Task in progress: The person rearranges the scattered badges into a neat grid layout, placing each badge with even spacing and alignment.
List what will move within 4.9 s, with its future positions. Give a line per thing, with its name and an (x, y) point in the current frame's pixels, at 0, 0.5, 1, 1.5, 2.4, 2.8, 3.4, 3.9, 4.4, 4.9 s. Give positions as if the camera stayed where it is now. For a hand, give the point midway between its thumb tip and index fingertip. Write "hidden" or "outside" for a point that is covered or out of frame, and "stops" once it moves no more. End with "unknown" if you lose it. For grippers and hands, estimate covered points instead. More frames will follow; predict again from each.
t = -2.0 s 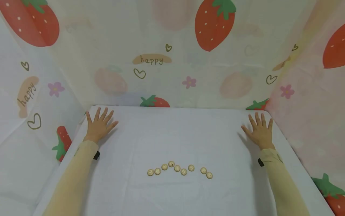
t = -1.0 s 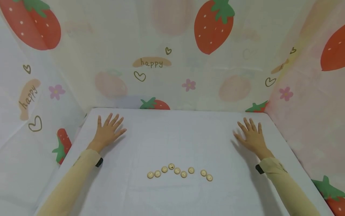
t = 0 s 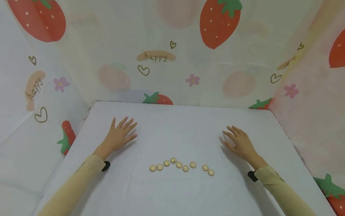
round gold badge: (211, 172) (211, 172) (211, 172) (211, 172) (211, 172) (211, 173) (211, 174) (214, 168) (216, 160) (216, 154)
left hand: (137, 128) (142, 136) (147, 147) (149, 157) (153, 163) stops
right hand: (218, 136) (212, 143) (209, 154) (207, 163) (206, 169) (206, 169) (206, 169) (209, 165) (211, 158) (212, 152)

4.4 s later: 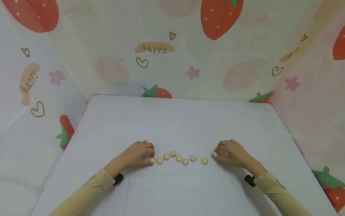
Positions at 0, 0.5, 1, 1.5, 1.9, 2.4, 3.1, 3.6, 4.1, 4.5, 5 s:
round gold badge: (215, 154) (216, 148) (217, 141) (219, 135) (219, 129) (218, 125) (217, 122) stops
right hand: (211, 152) (211, 146) (213, 139) (215, 132) (214, 127) (214, 123) (213, 121) stops

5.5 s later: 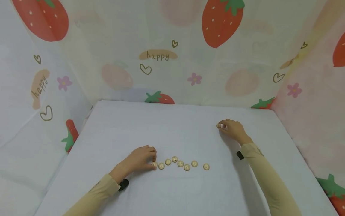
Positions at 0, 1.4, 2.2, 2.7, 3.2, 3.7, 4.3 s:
right hand: (215, 126) (211, 139) (212, 146) (209, 152) (206, 158) (204, 163) (203, 165)

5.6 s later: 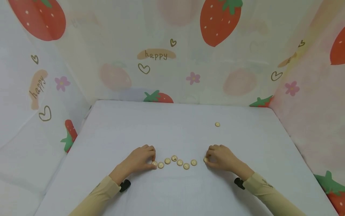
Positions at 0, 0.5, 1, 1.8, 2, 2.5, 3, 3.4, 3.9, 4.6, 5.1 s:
round gold badge: (206, 160) (207, 156) (207, 154) (208, 146) (208, 142) (210, 136) (209, 133) (208, 130) (208, 128) (206, 124) (206, 125)
right hand: (202, 156) (203, 153) (203, 151) (204, 143) (205, 140) (206, 135) (205, 131) (204, 128) (204, 126) (202, 124) (202, 123)

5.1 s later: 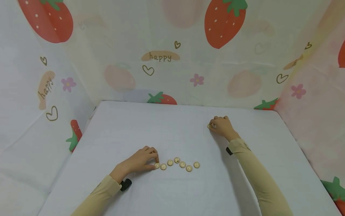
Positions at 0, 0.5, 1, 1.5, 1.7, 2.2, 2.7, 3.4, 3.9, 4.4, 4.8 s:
right hand: (205, 125) (205, 125) (207, 125) (207, 127) (207, 129) (206, 132) (204, 137) (199, 145) (197, 152) (194, 159) (194, 161)

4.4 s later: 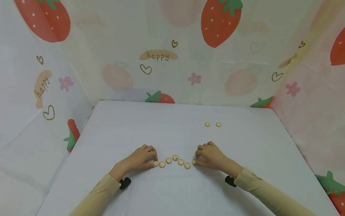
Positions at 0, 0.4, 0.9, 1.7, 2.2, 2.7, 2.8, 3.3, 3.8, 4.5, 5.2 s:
round gold badge: (195, 162) (194, 162) (194, 162) (194, 162) (195, 160) (196, 155) (196, 155) (193, 148) (194, 142) (197, 136) (197, 131)
right hand: (192, 157) (192, 159) (191, 159) (193, 158) (193, 157) (193, 150) (193, 150) (192, 145) (192, 140) (195, 133) (194, 128)

